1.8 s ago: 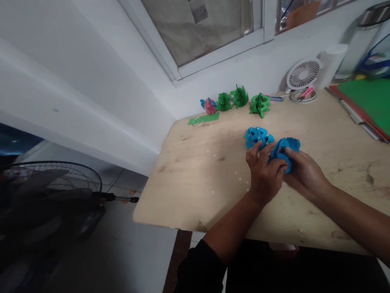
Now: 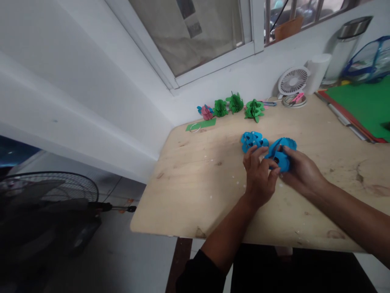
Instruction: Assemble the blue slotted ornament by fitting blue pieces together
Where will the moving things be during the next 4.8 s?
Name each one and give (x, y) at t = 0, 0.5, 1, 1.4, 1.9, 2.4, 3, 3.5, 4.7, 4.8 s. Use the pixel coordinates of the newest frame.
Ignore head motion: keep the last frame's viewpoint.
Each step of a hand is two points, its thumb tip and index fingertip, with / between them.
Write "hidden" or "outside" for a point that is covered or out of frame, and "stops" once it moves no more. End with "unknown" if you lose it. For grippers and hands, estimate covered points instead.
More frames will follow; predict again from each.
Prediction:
blue slotted paper ornament: (282, 153) (285, 152) (277, 159) (275, 161) (272, 164) (271, 167) (271, 170) (271, 171) (271, 170) (273, 166)
left hand: (279, 168)/(276, 168) (272, 168)/(272, 168) (274, 164)/(262, 153) (268, 163)/(261, 152) (265, 159)/(266, 157) (263, 159)/(266, 158) (262, 160)/(265, 160) (262, 160)/(266, 162) (253, 159)/(254, 159) (251, 160)/(253, 160)
right hand: (280, 145)/(278, 149) (285, 142)/(283, 145) (275, 151)/(271, 155) (269, 158)/(268, 157) (265, 164)/(268, 163) (261, 167)/(267, 174) (263, 168)/(264, 169) (263, 170)/(265, 171) (265, 167)/(264, 166) (267, 163)/(267, 163)

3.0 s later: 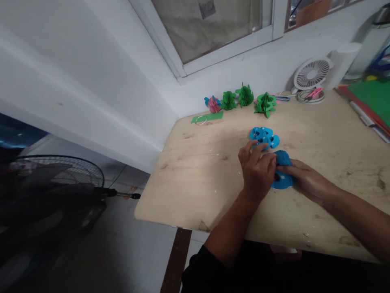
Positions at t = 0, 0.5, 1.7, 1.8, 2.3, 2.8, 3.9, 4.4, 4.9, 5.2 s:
blue slotted paper ornament: (283, 169) (282, 170) (282, 169) (285, 165) (296, 153) (295, 153) (293, 155) (292, 156) (297, 154) (300, 151)
left hand: (273, 157)/(276, 158) (273, 158)/(277, 160) (263, 156)/(264, 157) (261, 157)/(263, 157) (277, 161)/(282, 161) (292, 166)/(290, 164) (291, 165)/(290, 166) (290, 165)/(288, 166) (289, 166)/(288, 166) (281, 171)/(285, 171)
right hand: (274, 166)/(275, 167) (274, 168)/(275, 169) (276, 166)/(275, 165) (279, 162)/(278, 161) (291, 149)/(291, 148) (287, 151)/(287, 149) (286, 150)/(287, 152) (286, 151)/(286, 152) (290, 148)/(289, 149) (295, 143)/(295, 144)

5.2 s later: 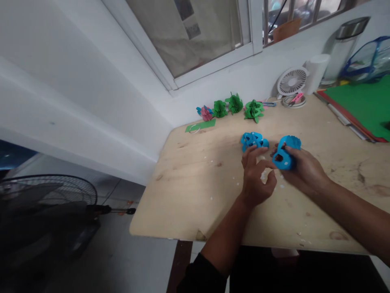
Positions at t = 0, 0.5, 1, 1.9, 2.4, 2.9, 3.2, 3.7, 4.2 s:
blue slotted paper ornament: (286, 152) (288, 151) (289, 150) (278, 162) (278, 165) (278, 166) (275, 166) (277, 168) (279, 173)
left hand: (271, 172)/(275, 172) (284, 174)/(280, 179) (260, 160)/(265, 168) (280, 163)/(276, 162) (280, 165)/(273, 166) (278, 166)/(270, 165) (277, 165)/(268, 164) (279, 167)/(272, 164) (280, 172)/(276, 169)
right hand: (281, 145)/(282, 146) (284, 144)/(283, 144) (287, 142)/(283, 144) (274, 155)/(270, 156) (274, 154)/(271, 158) (273, 153)/(269, 160) (269, 158)/(266, 155) (270, 157)/(270, 161) (276, 155)/(271, 153)

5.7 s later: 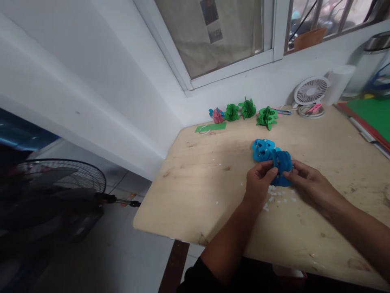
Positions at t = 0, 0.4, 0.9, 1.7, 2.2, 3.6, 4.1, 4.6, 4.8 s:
blue slotted paper ornament: (281, 168) (284, 171) (282, 171) (284, 175) (281, 172) (289, 170) (287, 169) (289, 166) (294, 165)
left hand: (281, 167)/(277, 164) (285, 171)/(282, 166) (277, 166)/(274, 163) (283, 173)/(278, 171) (274, 167)/(272, 166) (295, 182)/(285, 161) (294, 181)/(290, 171) (287, 178)/(289, 175) (291, 180)/(295, 174)
right hand: (279, 173)/(280, 170) (280, 168)/(277, 168) (284, 164)/(277, 163) (280, 168)/(274, 168) (285, 163)/(277, 165) (288, 165)/(284, 166) (288, 162)/(285, 162) (291, 161)/(283, 157) (291, 162)/(285, 160)

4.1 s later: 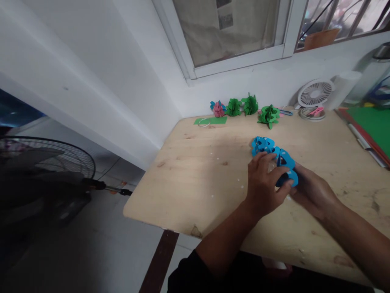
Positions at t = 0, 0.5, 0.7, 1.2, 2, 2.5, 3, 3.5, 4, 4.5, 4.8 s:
blue slotted paper ornament: (286, 168) (288, 165) (293, 165) (294, 167) (295, 165) (294, 165) (291, 166) (287, 167) stops
left hand: (292, 180)/(289, 171) (285, 177)/(287, 175) (289, 179)/(293, 174) (295, 184)/(297, 169) (286, 180)/(289, 165) (282, 176)/(287, 177) (286, 182)/(289, 180) (287, 176)/(286, 173) (285, 175)/(285, 176) stops
right hand: (288, 161)/(284, 162) (291, 161)/(283, 156) (290, 162)/(285, 160) (290, 163)/(288, 163) (295, 159)/(289, 157) (295, 159)/(289, 158) (291, 160)/(286, 159) (287, 163)/(282, 158) stops

